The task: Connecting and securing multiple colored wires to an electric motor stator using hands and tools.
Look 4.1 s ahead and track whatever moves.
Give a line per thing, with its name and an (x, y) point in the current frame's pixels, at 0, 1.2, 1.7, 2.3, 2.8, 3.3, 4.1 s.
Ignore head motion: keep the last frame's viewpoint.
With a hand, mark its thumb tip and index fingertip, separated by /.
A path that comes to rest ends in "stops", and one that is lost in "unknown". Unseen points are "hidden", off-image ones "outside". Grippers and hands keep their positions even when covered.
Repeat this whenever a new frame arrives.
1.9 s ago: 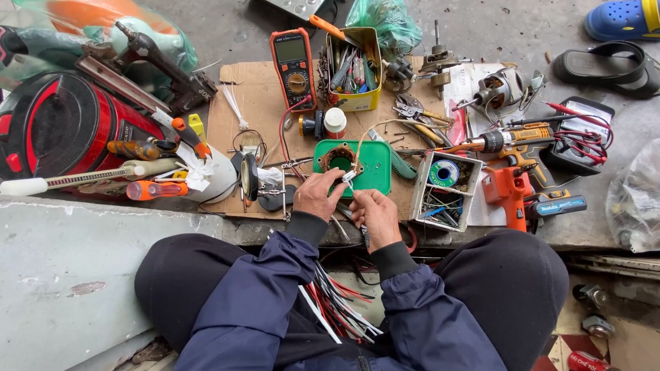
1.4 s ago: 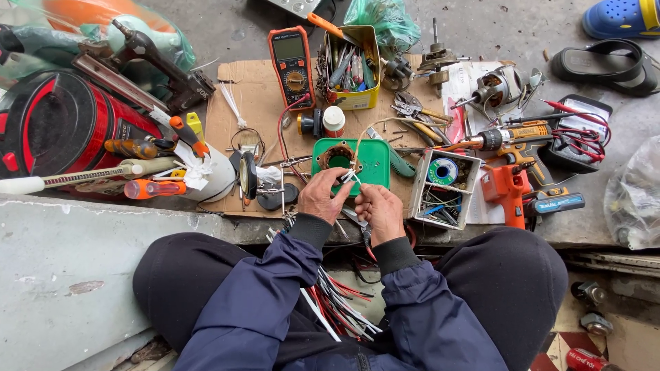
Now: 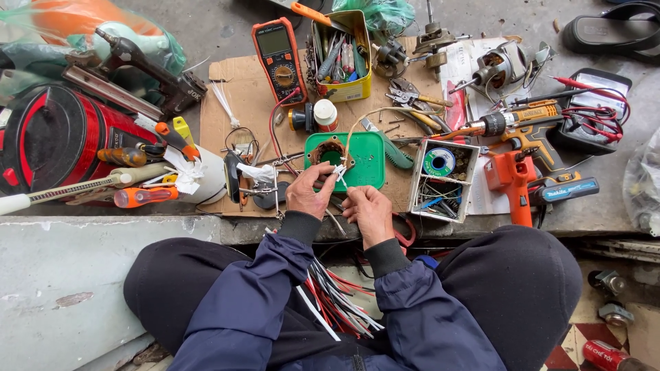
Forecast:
thin white insulating sleeve: (343, 182) hidden (346, 186) (349, 183) (354, 174) (350, 172) (345, 179)
left hand: (335, 174)/(333, 167) (349, 182)/(347, 192) (342, 177)/(339, 187) (340, 175)/(343, 184) (339, 184)/(335, 172) (343, 182)/(335, 168) (345, 188)/(330, 167)
right hand: (350, 191)/(350, 197) (351, 188)/(350, 196) (354, 195)/(352, 201) (355, 194)/(353, 201) (353, 166)/(350, 155) (348, 168)/(345, 155) (354, 151)/(359, 145)

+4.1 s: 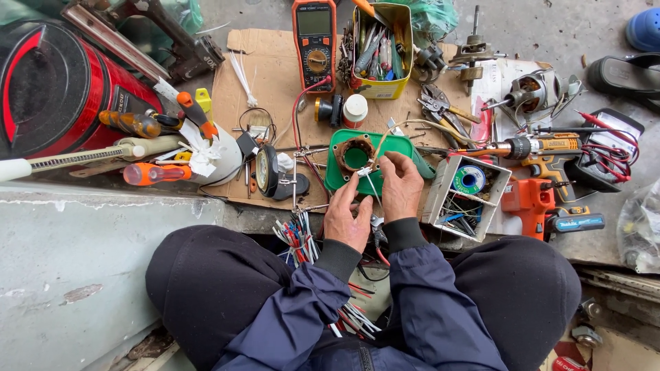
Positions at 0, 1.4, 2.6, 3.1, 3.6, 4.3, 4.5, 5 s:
left hand: (369, 199)/(354, 173) (359, 193)/(354, 170) (350, 169)/(351, 166) (347, 162)/(353, 154) (346, 165)/(356, 162) (357, 161)/(357, 159) (361, 162)/(358, 152) (351, 181)/(350, 161)
right hand: (382, 159)/(386, 154) (368, 172)/(378, 158) (363, 165)/(373, 157) (367, 166)/(372, 160) (367, 166)/(371, 160) (366, 165)/(371, 159) (365, 164)/(371, 158) (360, 161)/(372, 155)

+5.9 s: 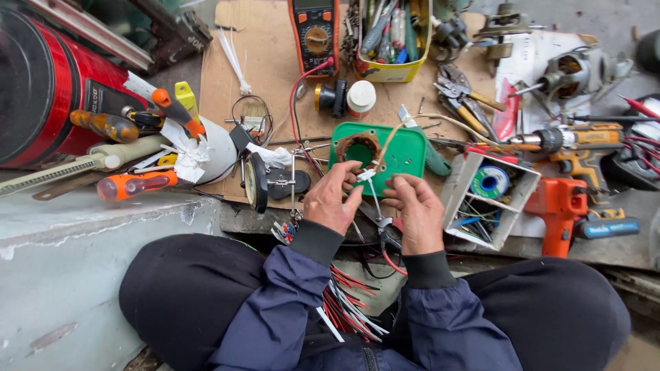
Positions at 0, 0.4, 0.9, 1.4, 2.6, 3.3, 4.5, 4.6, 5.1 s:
copper-wound motor stator with lead cable: (359, 151) (365, 160) (369, 168) (369, 168) (373, 157) stops
thin white insulating sleeve: (375, 197) (376, 194) (380, 204) (383, 210) (372, 210) (370, 207) (373, 214) stops
left hand: (359, 188)/(358, 163) (361, 193)/(371, 177) (362, 195)/(364, 185) (364, 196)/(366, 182) (373, 180)/(369, 176) (377, 177)/(375, 171) (371, 172)/(368, 164) stops
right hand: (399, 180)/(397, 175) (381, 189)/(383, 179) (385, 197)/(385, 186) (385, 199)/(384, 186) (385, 193)/(381, 181) (383, 185)/(379, 182) (387, 187)/(387, 183) (389, 187)/(388, 185) (391, 186)/(393, 188)

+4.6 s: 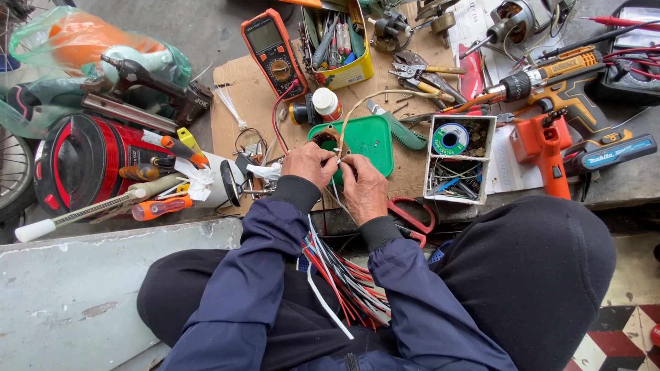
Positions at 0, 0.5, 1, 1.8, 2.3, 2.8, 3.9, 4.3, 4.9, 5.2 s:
thin white insulating sleeve: (335, 190) (337, 189) (336, 188) (342, 185) (346, 184) (350, 183) hidden hidden (348, 173) (347, 173)
left hand: (332, 159)/(334, 154) (335, 159)/(337, 157) (333, 159)/(336, 158) (329, 173)/(336, 157) (333, 172)/(335, 158) (335, 170)/(337, 156) (338, 175)/(339, 160) (339, 177)/(340, 158) stops
right hand: (343, 164)/(341, 162) (344, 163)/(345, 164) (345, 160)/(347, 161) (345, 165)/(346, 163) (345, 164)/(347, 163) (348, 163)/(349, 163) (340, 177)/(351, 162) (340, 178)/(351, 163) (348, 177)/(351, 171) (352, 173)/(353, 176)

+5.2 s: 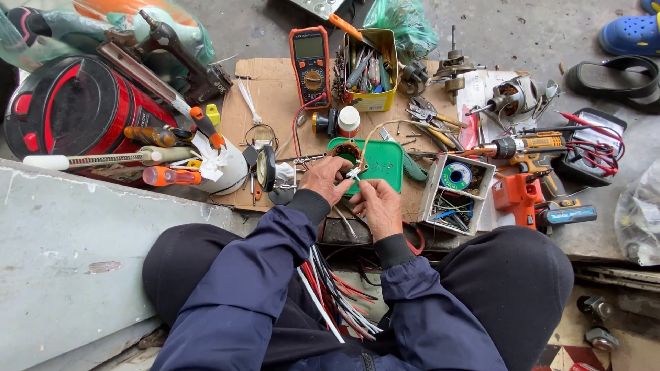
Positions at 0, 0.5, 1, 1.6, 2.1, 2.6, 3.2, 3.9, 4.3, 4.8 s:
left hand: (351, 183)/(351, 167) (351, 181)/(351, 169) (353, 180)/(353, 170) (354, 179)/(356, 176) (352, 177)/(352, 164) (355, 175)/(352, 168) (354, 176)/(354, 171) (353, 169)/(351, 165) stops
right hand: (363, 182)/(361, 186) (362, 183)/(360, 187) (363, 182)/(361, 186) (364, 182)/(362, 185) (364, 182)/(361, 184) (361, 173)/(361, 179) (357, 175)/(361, 181) (356, 174)/(357, 180) (356, 170)/(355, 178) (357, 166)/(356, 174)

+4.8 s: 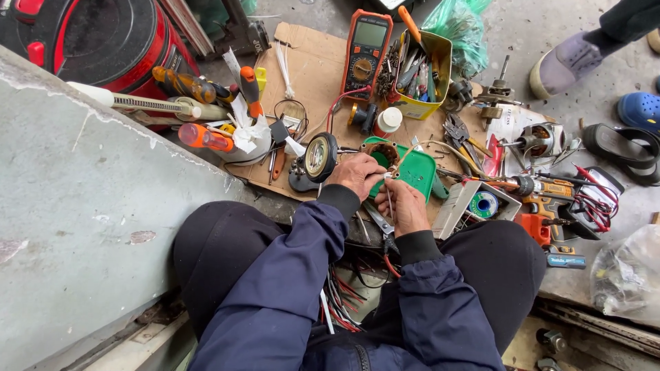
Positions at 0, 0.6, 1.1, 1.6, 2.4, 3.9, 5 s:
copper-wound motor stator with lead cable: (382, 159) (380, 153) (380, 152) (372, 147) (347, 129) (342, 129) (343, 134)
thin white insulating sleeve: (390, 200) (390, 195) (389, 191) (389, 191) (364, 162) hidden (361, 166)
green plastic lid: (398, 170) (398, 170) (398, 170) (391, 162) (362, 140) stops
left hand: (380, 175)/(383, 173) (379, 179)/(384, 162) (379, 174)/(382, 164) (372, 168)/(377, 160) (353, 154)/(351, 138) (352, 152)/(349, 146) (348, 153)/(350, 149)
right hand: (388, 180)/(382, 187) (389, 176)/(384, 185) (415, 177)/(419, 171) (420, 170)/(429, 166) (364, 154)/(363, 158) (361, 137)/(357, 145) (362, 156)/(358, 153)

